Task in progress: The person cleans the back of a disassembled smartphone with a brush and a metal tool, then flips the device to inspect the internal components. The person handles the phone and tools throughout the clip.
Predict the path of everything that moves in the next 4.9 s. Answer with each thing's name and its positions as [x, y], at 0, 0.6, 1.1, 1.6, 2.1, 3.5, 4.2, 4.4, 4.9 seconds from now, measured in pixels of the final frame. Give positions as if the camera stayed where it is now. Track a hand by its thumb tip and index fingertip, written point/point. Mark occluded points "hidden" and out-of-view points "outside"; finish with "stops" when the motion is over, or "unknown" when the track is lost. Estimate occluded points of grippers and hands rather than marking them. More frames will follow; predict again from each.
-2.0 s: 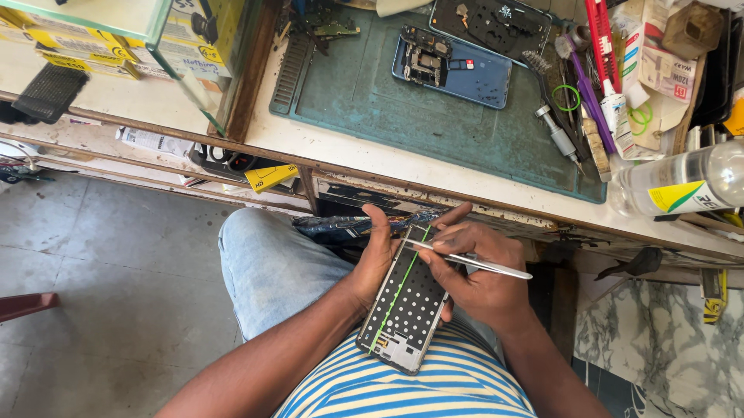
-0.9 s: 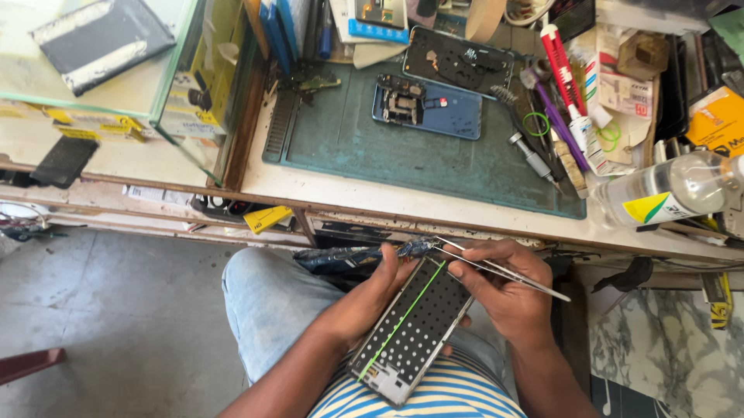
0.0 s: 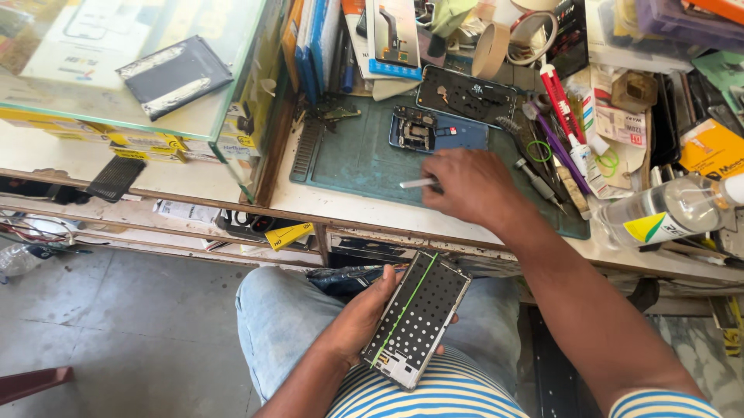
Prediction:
black perforated phone frame with green stripe: [416, 319] [404, 321] [402, 313] [426, 301] [453, 221] [450, 201] stops
metal tweezers: [428, 181] [354, 139] [409, 149] [497, 244] [552, 209] [544, 194] [535, 197] [543, 195] [530, 190]
left hand: [385, 265]/[440, 276] [367, 264]/[428, 272] [359, 255]/[424, 265] [399, 254]/[438, 278] [420, 265]/[398, 186] [461, 240]/[462, 206] [462, 232]/[463, 208] stops
right hand: [427, 190]/[434, 181] [349, 148]/[356, 139] [393, 161]/[406, 167] [460, 262]/[451, 244] [500, 219]/[501, 194] [513, 191]/[510, 182] [504, 199]/[504, 191] [509, 195]/[510, 189] [494, 195]/[497, 188]

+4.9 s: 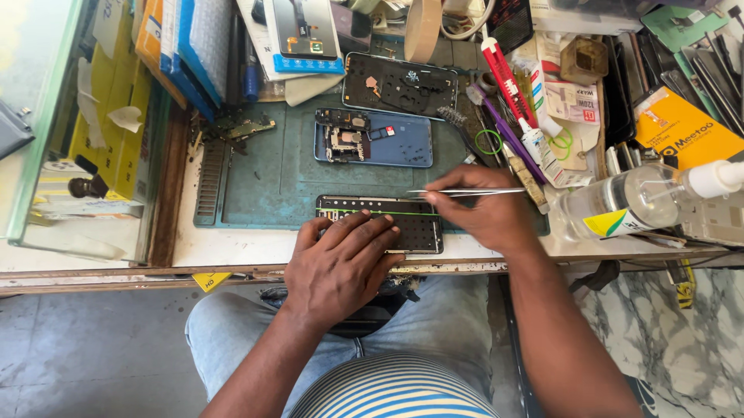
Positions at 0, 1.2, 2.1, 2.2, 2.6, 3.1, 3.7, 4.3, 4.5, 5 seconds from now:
metal tweezers: [467, 192] [480, 184] [459, 170] [456, 169] [408, 174] [516, 199] [396, 174] [351, 173] [354, 179] [372, 174]
left hand: [396, 256]/[393, 229] [392, 255]/[389, 230] [392, 256]/[389, 230] [391, 255]/[387, 230] [391, 254]/[386, 232] [392, 255]/[387, 230] [389, 254]/[382, 230] stops
right hand: [430, 201]/[432, 192] [443, 196]/[445, 189] [425, 192]/[423, 183] [423, 195]/[420, 184] [388, 200]/[386, 188] [470, 201]/[464, 188] [358, 197]/[361, 185] [317, 198]/[320, 186] [322, 197]/[329, 184] [337, 197]/[348, 184]

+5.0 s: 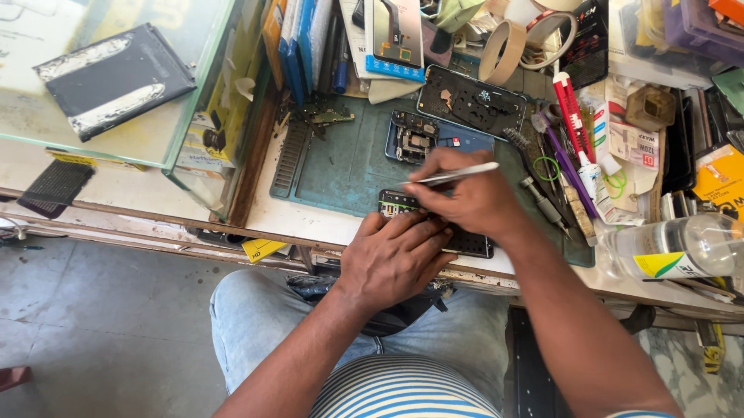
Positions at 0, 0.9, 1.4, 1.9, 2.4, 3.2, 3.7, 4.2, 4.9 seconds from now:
metal tweezers: [448, 175] [509, 183] [525, 184] [512, 185] [512, 181] [511, 184] [509, 183] [514, 182] [521, 187]
right hand: [410, 191]/[422, 180] [474, 202]/[483, 195] [491, 203]/[492, 194] [477, 204]/[481, 195] [480, 201]/[482, 193] [474, 200]/[480, 192] [471, 199]/[478, 189] [476, 205]/[483, 195] [488, 208]/[492, 198]

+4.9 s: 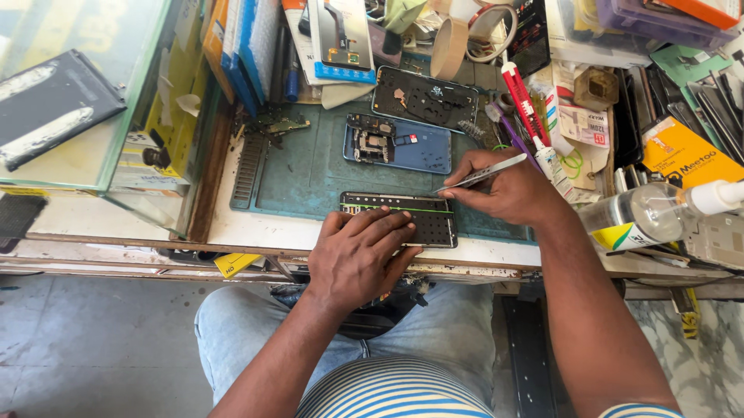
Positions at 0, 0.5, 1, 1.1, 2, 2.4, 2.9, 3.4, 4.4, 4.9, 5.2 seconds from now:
metal tweezers: [480, 174] [462, 174] [447, 168] [428, 166] [425, 180] [392, 187] [389, 187] [396, 203] [516, 202] [511, 197] [503, 190]
left hand: [415, 247]/[410, 227] [415, 247]/[411, 227] [414, 245]/[410, 223] [415, 244]/[410, 223] [345, 261]/[313, 222] [362, 257]/[319, 190] [359, 261]/[336, 193] [357, 251]/[335, 191] [368, 253]/[341, 187] [409, 268]/[372, 169] [408, 257]/[381, 189]
right hand: [451, 197]/[454, 188] [433, 200]/[440, 188] [419, 194]/[425, 181] [400, 191]/[408, 178] [389, 194]/[383, 184] [357, 209]/[358, 197] [352, 211]/[355, 199] [362, 235]/[365, 223] [483, 224]/[483, 214] [483, 213]/[488, 204] [476, 210]/[479, 203]

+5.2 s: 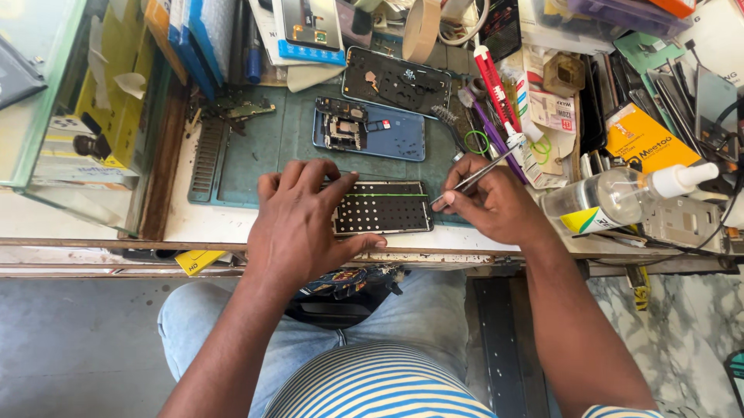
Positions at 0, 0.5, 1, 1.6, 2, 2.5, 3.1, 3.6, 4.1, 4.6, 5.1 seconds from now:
metal tweezers: [474, 176] [467, 172] [460, 166] [445, 168] [456, 159] [456, 171] [453, 174] [453, 185] [472, 191] [484, 199] [485, 201]
right hand: [448, 197]/[451, 190] [445, 196]/[448, 189] [441, 197]/[444, 190] [440, 200]/[437, 196] [446, 185]/[444, 178] [442, 198]/[442, 186] [437, 198]/[436, 189] [448, 219]/[448, 212] [446, 220]/[448, 216] [455, 217]/[457, 214] [453, 224]/[457, 220]

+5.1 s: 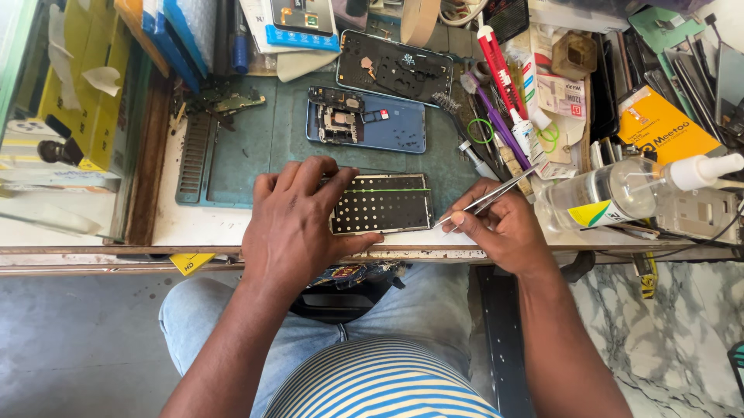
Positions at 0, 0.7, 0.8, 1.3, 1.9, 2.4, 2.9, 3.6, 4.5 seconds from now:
black perforated phone frame with green stripe: [372, 203] [376, 202] [377, 202] [376, 202] [380, 202] [370, 209] [375, 221] [372, 210] [373, 211]
metal tweezers: [489, 194] [487, 195] [490, 193] [485, 194] [461, 174] stops
purple toothbrush: [499, 123] [499, 123] [499, 123] [499, 123] [499, 123] [506, 100] [502, 198] [485, 253] [478, 233]
left hand: [374, 242]/[351, 172] [376, 241]/[353, 169] [376, 240]/[353, 170] [377, 241]/[353, 170] [379, 237]/[352, 168] [376, 246]/[344, 173] [374, 264]/[350, 182] [377, 247]/[350, 173] [375, 245]/[353, 174]
right hand: [455, 217]/[459, 213] [454, 216]/[458, 212] [455, 216]/[459, 212] [450, 215]/[453, 211] [465, 198]/[478, 174] [505, 112]/[511, 89] [501, 211]/[492, 187] [478, 255]/[464, 239] [478, 248]/[465, 230]

